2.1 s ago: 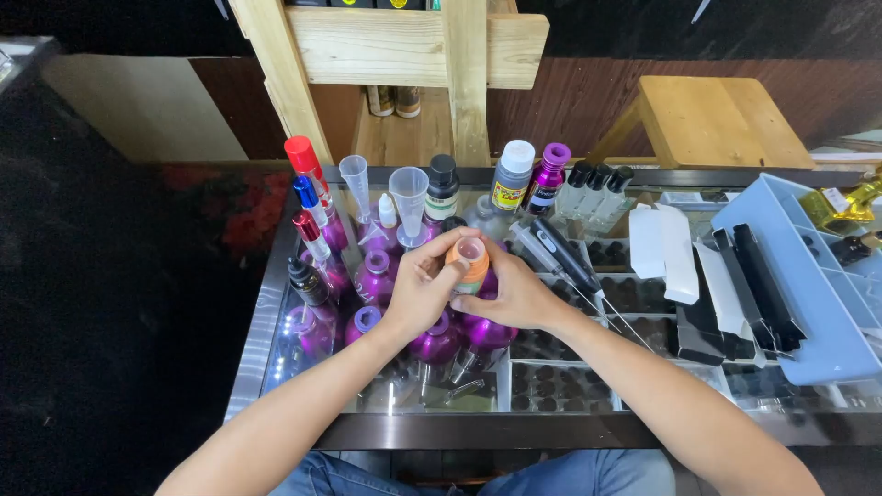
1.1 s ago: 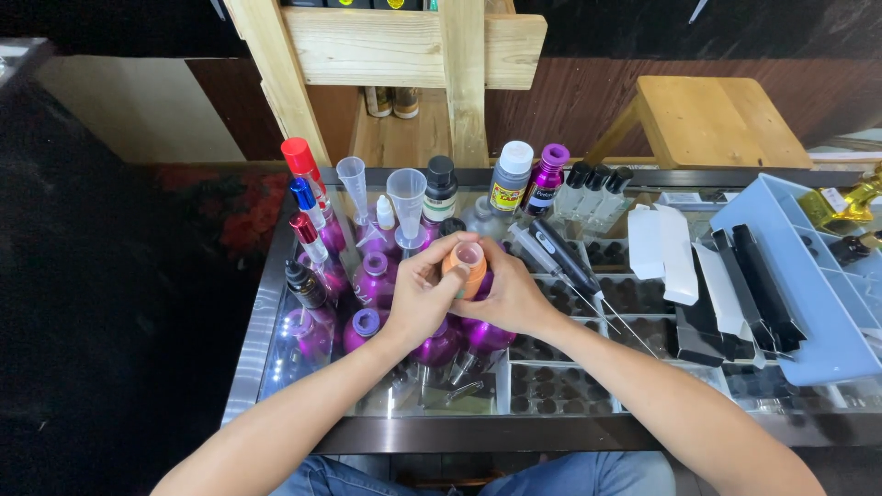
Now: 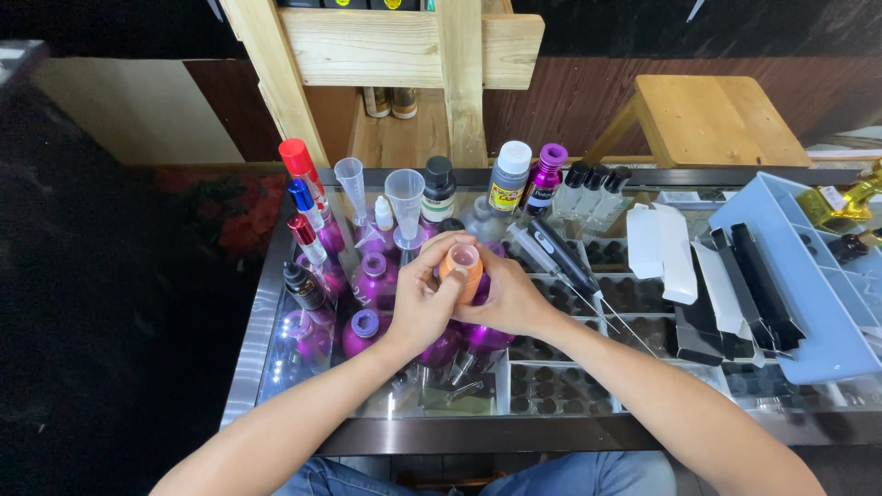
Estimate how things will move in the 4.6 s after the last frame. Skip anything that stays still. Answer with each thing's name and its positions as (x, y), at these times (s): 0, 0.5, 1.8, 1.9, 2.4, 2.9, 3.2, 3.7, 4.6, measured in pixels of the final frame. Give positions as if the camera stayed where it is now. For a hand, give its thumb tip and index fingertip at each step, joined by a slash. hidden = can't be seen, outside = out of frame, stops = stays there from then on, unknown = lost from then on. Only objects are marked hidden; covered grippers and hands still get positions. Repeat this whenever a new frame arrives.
right hand: (444, 314)/(456, 270) (437, 316)/(453, 258) (435, 315)/(451, 266) (435, 315)/(451, 268) (440, 313)/(448, 276) (435, 313)/(453, 268) (435, 313)/(453, 263) (444, 314)/(450, 274) (438, 310)/(455, 250)

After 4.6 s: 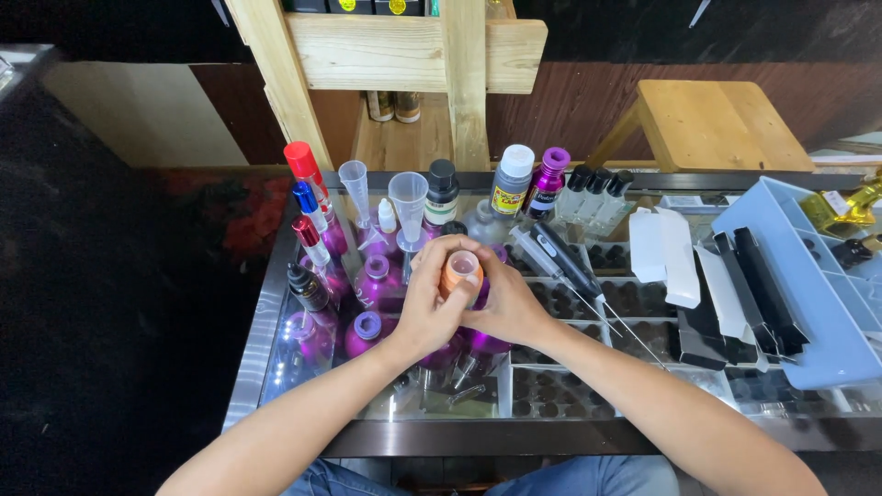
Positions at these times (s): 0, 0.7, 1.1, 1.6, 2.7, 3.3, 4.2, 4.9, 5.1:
orange labeled bottle: (462, 278) (461, 279) (461, 280) (467, 278) (490, 263) (492, 261) (475, 265) (476, 272) (470, 277)
clear plastic bottle stopper: (463, 263) (460, 264) (461, 263) (471, 253) (458, 233) stops
clear syringe with long needle: (535, 254) (535, 254) (535, 254) (535, 254) (535, 254) (535, 254) (535, 254) (519, 243) (530, 237)
left hand: (470, 279)/(479, 251) (465, 270)/(460, 275) (473, 269)/(463, 276) (472, 262)/(474, 265) (465, 246)/(466, 239) (456, 245)/(460, 237) (484, 272)/(480, 232) (488, 286)/(489, 244) (477, 276)/(489, 253)
right hand: (440, 313)/(457, 253) (446, 316)/(453, 275) (443, 313)/(458, 272) (438, 306)/(455, 261) (473, 281)/(485, 255) (474, 277)/(487, 254) (490, 292)/(478, 252) (508, 248)/(509, 237) (538, 214)/(518, 208)

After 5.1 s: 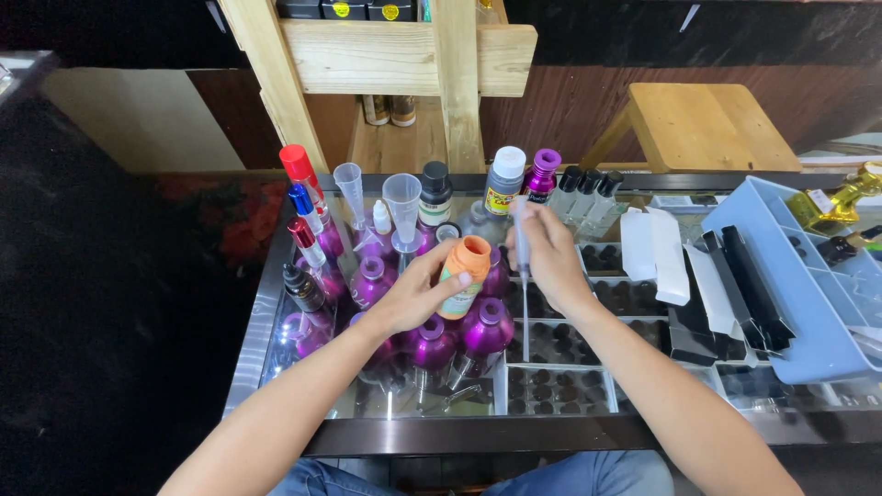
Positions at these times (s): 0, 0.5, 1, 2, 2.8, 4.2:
orange labeled bottle: (463, 277) (462, 304) (469, 306) (474, 312) stops
clear syringe with long needle: (521, 237) (560, 218) (541, 227) (526, 237) stops
left hand: (470, 275)/(481, 253) (472, 283)/(492, 291) (483, 284)/(496, 298) (490, 288)/(498, 304) stops
right hand: (530, 215)/(510, 209) (593, 202)/(574, 192) (561, 209)/(552, 199) (552, 200)/(530, 202) (551, 195)/(529, 200) (574, 192)/(535, 207)

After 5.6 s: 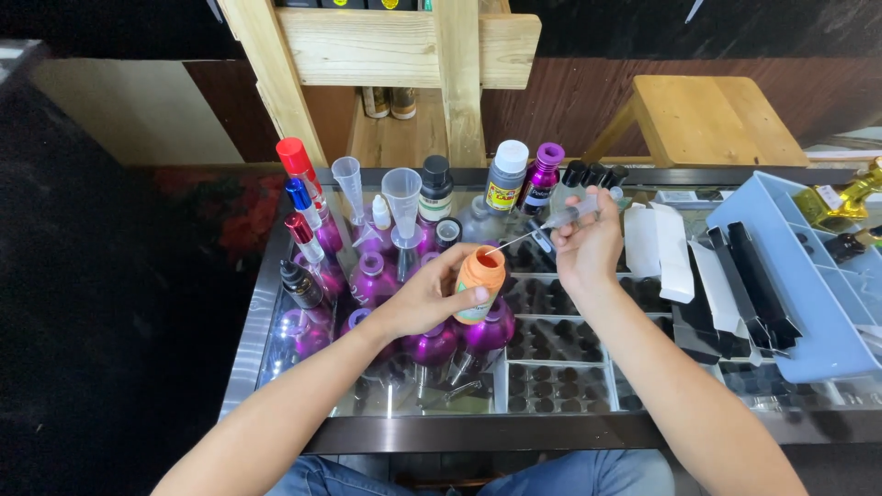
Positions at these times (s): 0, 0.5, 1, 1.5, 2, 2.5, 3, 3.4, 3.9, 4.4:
orange labeled bottle: (478, 285) (480, 272) (487, 263) (487, 264) (487, 264) (487, 264) (487, 264) (487, 264) (487, 264) (511, 284)
clear syringe with long needle: (571, 212) (566, 214) (565, 214) (568, 213) (566, 212) (565, 214) (564, 214) (564, 213) (557, 208) (551, 212)
small clear conical measuring cup: (351, 189) (351, 189) (351, 189) (351, 189) (351, 189) (351, 189) (343, 198) (380, 259) (433, 263) (445, 281)
left hand: (487, 294)/(498, 252) (493, 295)/(488, 236) (491, 292)/(479, 242) (410, 265)/(405, 257) (365, 224)/(334, 198) (356, 206)/(328, 177) (351, 210)/(329, 181) (377, 259)/(385, 229) (431, 258)/(458, 251) (446, 273)/(473, 270)
right hand: (607, 192)/(592, 192) (599, 195)/(584, 194) (600, 194)/(585, 194) (603, 195)/(585, 193) (599, 195)/(581, 196) (597, 194)/(578, 196) (595, 195)/(578, 196) (596, 196)/(579, 195) (597, 196)/(582, 193) (587, 198)/(574, 195)

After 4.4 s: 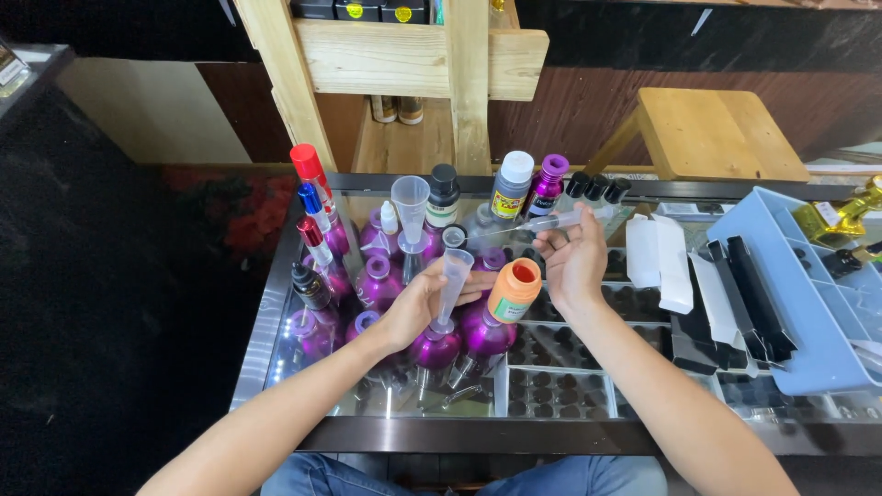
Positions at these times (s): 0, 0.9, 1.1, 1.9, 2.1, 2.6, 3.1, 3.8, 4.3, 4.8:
small clear conical measuring cup: (451, 287) (423, 277) (424, 281) (422, 281) (421, 281) (423, 281) (422, 282) (424, 269) stops
left hand: (452, 279)/(477, 276) (419, 243)/(441, 273) (427, 253)/(448, 263) (428, 252)/(449, 266) (428, 252)/(448, 265) (432, 253)/(448, 264) (431, 253)/(449, 264) (419, 249)/(445, 242) stops
right hand: (589, 209)/(577, 206) (571, 209)/(572, 209) (568, 210)/(585, 210) (569, 212)/(597, 203) (572, 211)/(597, 203) (568, 209)/(594, 200) (570, 210)/(593, 204) (578, 209)/(594, 208) stops

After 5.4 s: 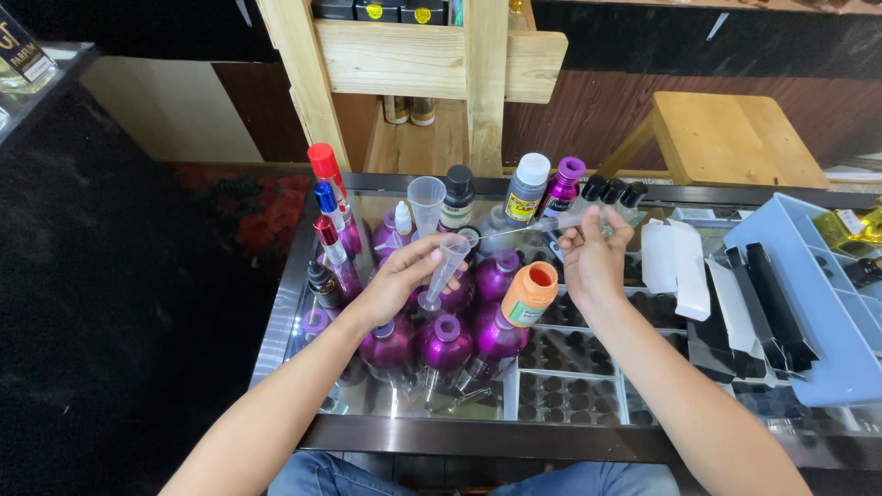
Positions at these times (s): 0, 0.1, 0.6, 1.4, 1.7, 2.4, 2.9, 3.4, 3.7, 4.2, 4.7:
orange labeled bottle: (529, 295) (529, 295) (529, 295) (529, 295) (529, 295) (529, 295) (529, 295) (529, 295) (529, 295) (532, 296) (484, 307)
clear syringe with long needle: (566, 222) (566, 221) (565, 221) (566, 222) (567, 222) (566, 219) (567, 219) (567, 220) (568, 220) (574, 219) (588, 218)
small clear conical measuring cup: (445, 269) (445, 269) (445, 272) (445, 273) (445, 272) (453, 261) (454, 253) (449, 237) stops
left hand: (439, 250)/(460, 238) (438, 251)/(460, 239) (442, 255)/(461, 241) (442, 255)/(461, 241) (443, 255)/(462, 242) (445, 254)/(464, 229) (452, 269)/(460, 224) (449, 272)/(441, 262) (446, 267)/(430, 269) (528, 308)/(535, 256) (491, 285)/(513, 291)
right hand: (598, 210)/(607, 212) (597, 211)/(606, 212) (596, 209)/(607, 210) (597, 210)/(606, 209) (597, 210)/(604, 208) (601, 211)/(601, 211) (601, 210)/(601, 213) (601, 209)/(601, 210) (601, 210)/(601, 210) (608, 209)/(606, 210) (624, 205)/(620, 203)

